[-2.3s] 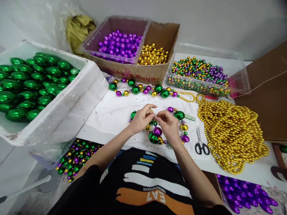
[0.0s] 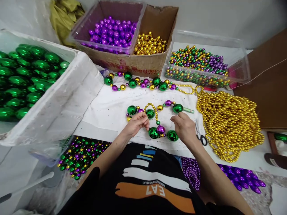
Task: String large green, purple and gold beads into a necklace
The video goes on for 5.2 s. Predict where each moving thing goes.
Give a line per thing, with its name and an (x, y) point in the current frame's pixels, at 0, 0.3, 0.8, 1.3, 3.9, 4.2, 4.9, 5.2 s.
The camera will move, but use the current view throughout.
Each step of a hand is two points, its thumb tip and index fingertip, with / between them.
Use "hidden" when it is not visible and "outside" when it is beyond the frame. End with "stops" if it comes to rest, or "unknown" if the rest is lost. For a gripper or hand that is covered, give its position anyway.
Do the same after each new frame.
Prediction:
large green, purple and gold bead necklace: (155, 125) (156, 123) (152, 124) (153, 124) hidden (130, 93) (140, 101) (142, 101)
left hand: (148, 118)/(146, 120) (146, 110)/(142, 114) (140, 111)/(135, 116) (142, 111)/(137, 115) unknown
right hand: (174, 118)/(172, 122) (180, 116)/(179, 119) (170, 111)/(173, 118) (167, 111)/(171, 118) unknown

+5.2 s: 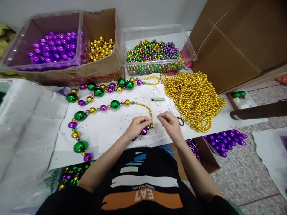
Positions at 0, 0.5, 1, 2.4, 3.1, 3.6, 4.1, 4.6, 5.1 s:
large green, purple and gold bead necklace: (104, 110) (100, 111) (101, 110) (102, 109) (101, 110) (101, 110) (102, 109) (105, 123) (102, 122)
black-handled scissors: (178, 118) (176, 118) (157, 133) (165, 119) (156, 119) stops
left hand: (153, 121)/(151, 125) (141, 114)/(139, 117) (142, 116)/(141, 120) (141, 114)/(139, 118) (142, 119)/(141, 122) (138, 111)/(140, 117) (136, 128)/(142, 128) (120, 118)/(128, 118) (127, 110)/(133, 113)
right hand: (160, 117)/(159, 119) (178, 123)/(178, 117) (158, 139)/(153, 133) (170, 122)/(169, 117) (151, 118)/(147, 110) (141, 130)/(139, 122) (140, 120)/(140, 122) (139, 124)/(138, 124) (157, 105)/(156, 105)

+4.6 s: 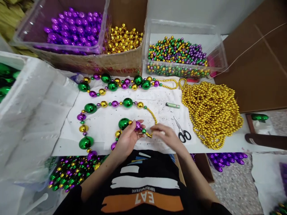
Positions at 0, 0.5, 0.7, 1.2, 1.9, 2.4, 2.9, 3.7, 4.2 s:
large green, purple and gold bead necklace: (119, 122) (115, 121) (116, 121) (117, 121) (116, 121) (116, 122) (117, 122) (116, 121) (115, 126)
green lighter: (173, 106) (174, 109) (161, 124) (156, 129) (155, 130) (154, 131) (164, 124) (176, 114) hidden
left hand: (136, 120)/(143, 121) (144, 113)/(148, 117) (144, 114)/(148, 117) (144, 113)/(149, 117) (142, 113)/(149, 118) (143, 115)/(149, 119) (143, 115)/(149, 119) (140, 115)/(146, 120) (138, 146)/(136, 149)
right hand: (153, 130)/(150, 129) (172, 111)/(171, 110) (159, 127)/(159, 125) (157, 122)/(151, 131) (155, 123)/(153, 133) (151, 126)/(153, 128) (151, 127)/(153, 128) (176, 113)/(176, 112) (152, 111)/(155, 112)

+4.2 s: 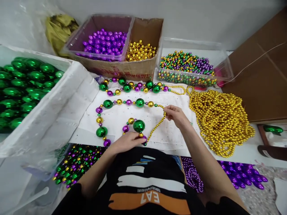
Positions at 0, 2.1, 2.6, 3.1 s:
right hand: (161, 109)/(163, 111) (146, 121)/(147, 121) (145, 120)/(146, 120) (141, 124)/(141, 124)

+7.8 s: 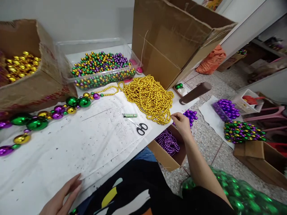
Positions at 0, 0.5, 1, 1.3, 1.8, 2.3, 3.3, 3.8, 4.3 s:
strand of small gold beads: hidden hidden (166, 99) (137, 131) (111, 140) (120, 91) (123, 48) (122, 55) (107, 86)
right hand: (173, 116)/(172, 117) (165, 95)/(163, 96) (167, 87)/(168, 90) (110, 127)/(112, 131) (99, 125)/(104, 126) (151, 86)/(147, 85) (134, 102)/(135, 103) (128, 86)/(127, 84) (128, 89)/(133, 87)

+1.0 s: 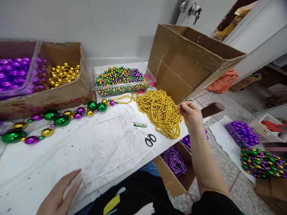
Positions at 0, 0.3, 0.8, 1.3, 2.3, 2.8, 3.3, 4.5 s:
strand of small gold beads: (178, 113) (155, 139) (128, 144) (139, 102) (154, 72) (150, 75) (129, 96) (151, 92)
right hand: (181, 103)/(181, 105) (132, 132)/(132, 136) (120, 128)/(123, 130) (164, 100)/(160, 98) (152, 113)/(152, 113) (147, 97)/(146, 96) (146, 100)/(150, 99) (150, 93)/(150, 96)

